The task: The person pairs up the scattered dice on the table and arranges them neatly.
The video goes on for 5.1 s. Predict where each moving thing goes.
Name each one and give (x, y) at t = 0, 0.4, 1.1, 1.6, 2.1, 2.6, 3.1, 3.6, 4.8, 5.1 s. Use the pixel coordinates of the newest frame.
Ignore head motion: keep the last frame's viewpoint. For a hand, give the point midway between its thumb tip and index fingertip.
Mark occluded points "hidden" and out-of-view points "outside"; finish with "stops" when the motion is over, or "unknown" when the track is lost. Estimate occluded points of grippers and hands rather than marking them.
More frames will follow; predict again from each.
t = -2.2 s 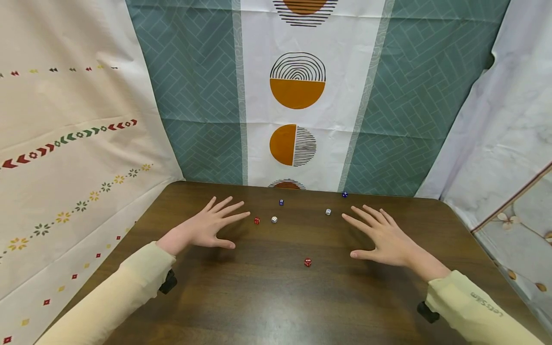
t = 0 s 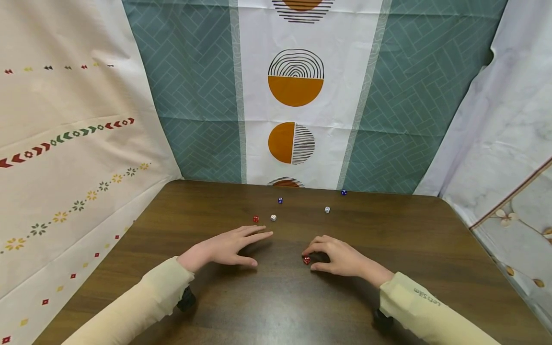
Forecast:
left hand: (262, 250) (267, 251) (274, 253) (281, 253) (291, 255) (299, 261) (303, 263) stops

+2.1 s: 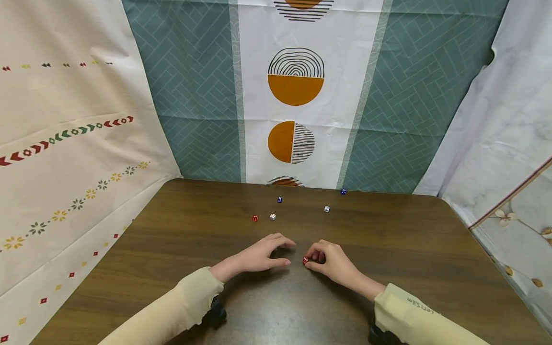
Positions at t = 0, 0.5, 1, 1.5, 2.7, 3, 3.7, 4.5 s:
left hand: (290, 254) (299, 260) (302, 262) (303, 262) (305, 263) (305, 263) (305, 262) (290, 256)

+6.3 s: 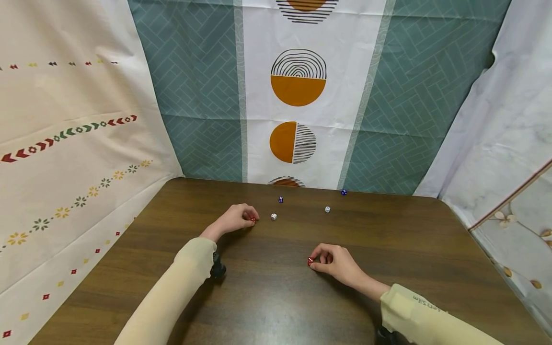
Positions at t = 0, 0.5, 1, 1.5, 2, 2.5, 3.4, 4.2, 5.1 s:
red die: (254, 220) (254, 223) (259, 226) (269, 234) (278, 243) (283, 249) (294, 256) (301, 260) (304, 259)
left hand: (253, 222) (252, 225) (258, 229) (266, 237) (276, 245) (281, 251) (291, 259) (299, 262) (302, 262)

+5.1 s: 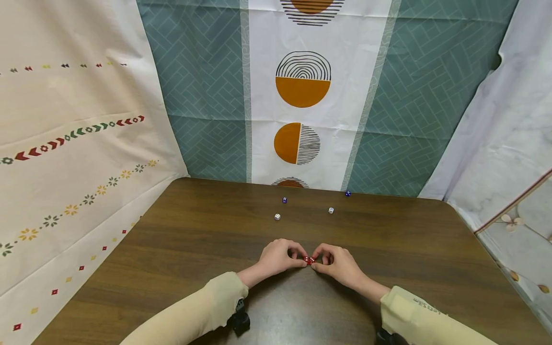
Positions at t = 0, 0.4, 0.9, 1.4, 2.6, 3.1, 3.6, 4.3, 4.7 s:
left hand: (305, 262) (305, 262) (305, 262) (305, 263) (306, 262) (300, 258) (281, 221) (275, 218) (275, 219)

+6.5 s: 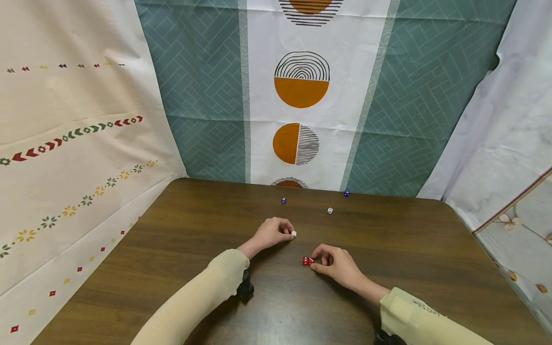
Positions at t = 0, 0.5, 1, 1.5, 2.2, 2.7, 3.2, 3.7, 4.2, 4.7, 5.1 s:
white die: (293, 234) (299, 240) (304, 245) stops
left hand: (291, 236) (296, 242) (301, 247) stops
right hand: (309, 264) (309, 264) (309, 264) (309, 264) (309, 265) (309, 264) (311, 265) (321, 239) (328, 213) stops

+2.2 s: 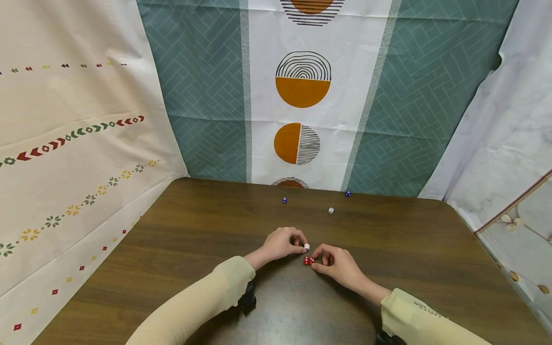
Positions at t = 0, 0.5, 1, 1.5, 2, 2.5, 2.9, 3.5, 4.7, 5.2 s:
white die: (331, 210) (331, 210) (331, 210) (331, 210) (331, 210) (330, 211) (331, 214) (328, 221) (320, 235) (314, 242)
right hand: (310, 264) (310, 264) (312, 264) (322, 238) (329, 213) (327, 213) (330, 215) (327, 222) (318, 238) (312, 245)

